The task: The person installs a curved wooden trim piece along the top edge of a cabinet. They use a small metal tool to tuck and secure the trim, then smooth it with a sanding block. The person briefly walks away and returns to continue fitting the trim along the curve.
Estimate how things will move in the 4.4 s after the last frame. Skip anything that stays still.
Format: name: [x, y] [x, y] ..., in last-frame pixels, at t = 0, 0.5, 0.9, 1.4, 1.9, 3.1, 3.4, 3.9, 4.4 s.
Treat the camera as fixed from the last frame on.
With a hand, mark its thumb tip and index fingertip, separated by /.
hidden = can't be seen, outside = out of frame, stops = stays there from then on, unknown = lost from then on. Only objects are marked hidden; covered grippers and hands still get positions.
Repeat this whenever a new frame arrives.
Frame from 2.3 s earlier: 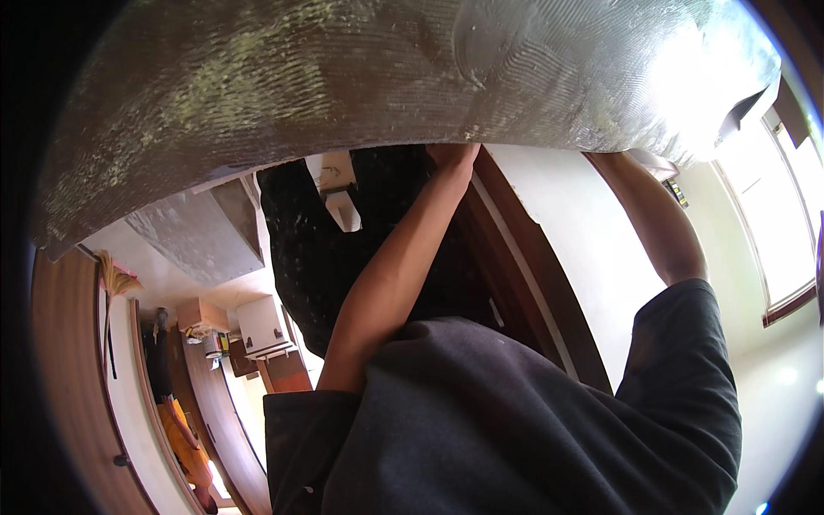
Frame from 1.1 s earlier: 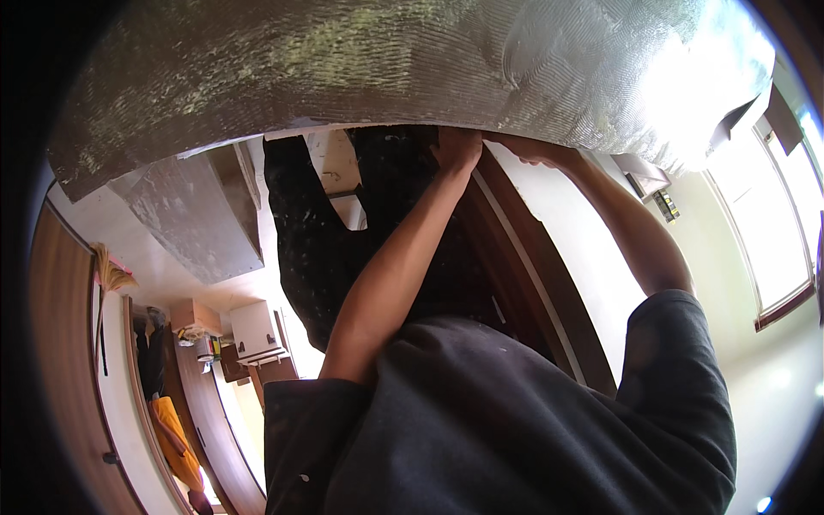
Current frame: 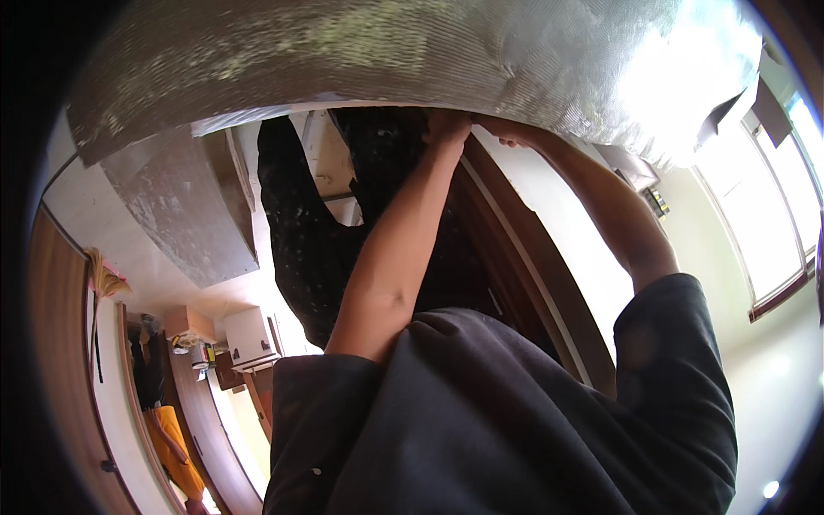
left hand: [465, 99]/[447, 96] [456, 108]/[444, 106] [456, 101]/[446, 98] [462, 98]/[445, 92] [464, 102]/[448, 98] [452, 84]/[441, 79] [454, 89]/[439, 84] [452, 85]/[439, 81] [453, 76]/[438, 71]
right hand: [466, 114]/[487, 125] [468, 118]/[490, 128] [458, 112]/[482, 122] [465, 116]/[479, 116] [460, 112]/[478, 119] [470, 104]/[481, 118] [465, 104]/[481, 117] [467, 100]/[477, 111] [465, 97]/[475, 106]

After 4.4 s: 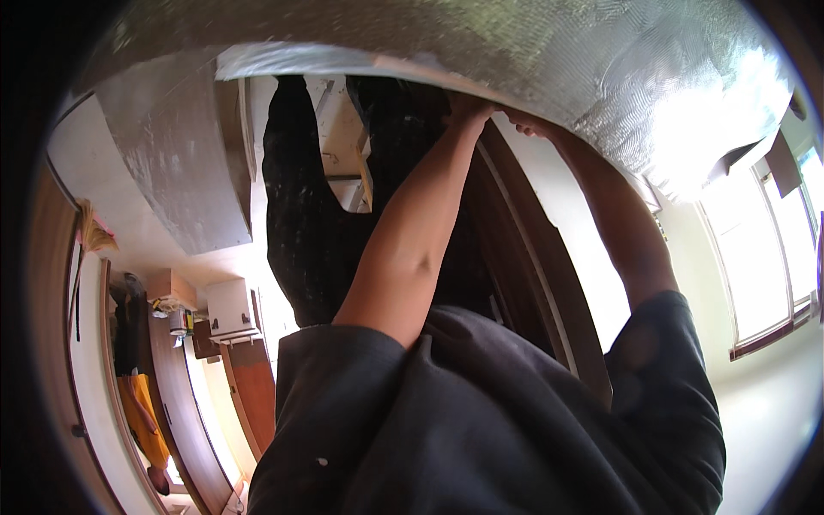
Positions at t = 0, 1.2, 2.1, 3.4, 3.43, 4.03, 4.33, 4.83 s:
left hand: [488, 74]/[473, 66] [482, 85]/[464, 77] [482, 69]/[466, 59] [487, 81]/[451, 64] [491, 86]/[457, 65] [478, 72]/[459, 63] [472, 69]/[463, 64] [374, 72]/[381, 71]
right hand: [498, 98]/[505, 108] [502, 93]/[502, 99] [499, 92]/[500, 101] [488, 82]/[492, 89] [489, 84]/[493, 91] [488, 82]/[492, 86] [494, 83]/[497, 87] [510, 97]/[513, 102]

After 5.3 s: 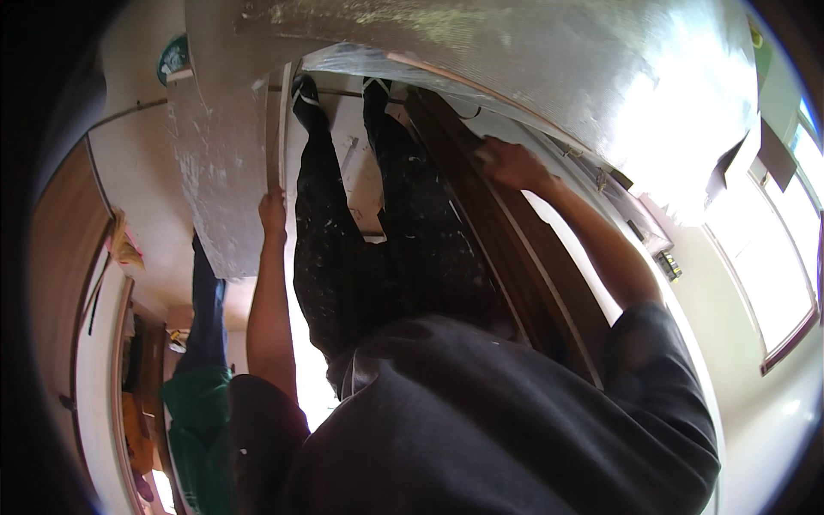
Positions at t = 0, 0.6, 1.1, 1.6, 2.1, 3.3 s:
grey paint-stained wooden box: [229, 174] [223, 172] [216, 178] [232, 216] [236, 224] [262, 171]
small flat metal blade tool: [426, 115] [320, 103] [294, 114] [293, 188] [302, 181] [332, 115]
left hand: [278, 188]/[285, 194] [214, 176]/[196, 187] [202, 172]/[199, 184] [216, 233]/[220, 238] [196, 214]/[196, 214] [235, 136]/[228, 141]
right hand: [484, 165]/[484, 142] [307, 119]/[324, 116] [281, 108]/[281, 128] [279, 184]/[288, 197] [288, 181]/[295, 193] [327, 130]/[335, 123]

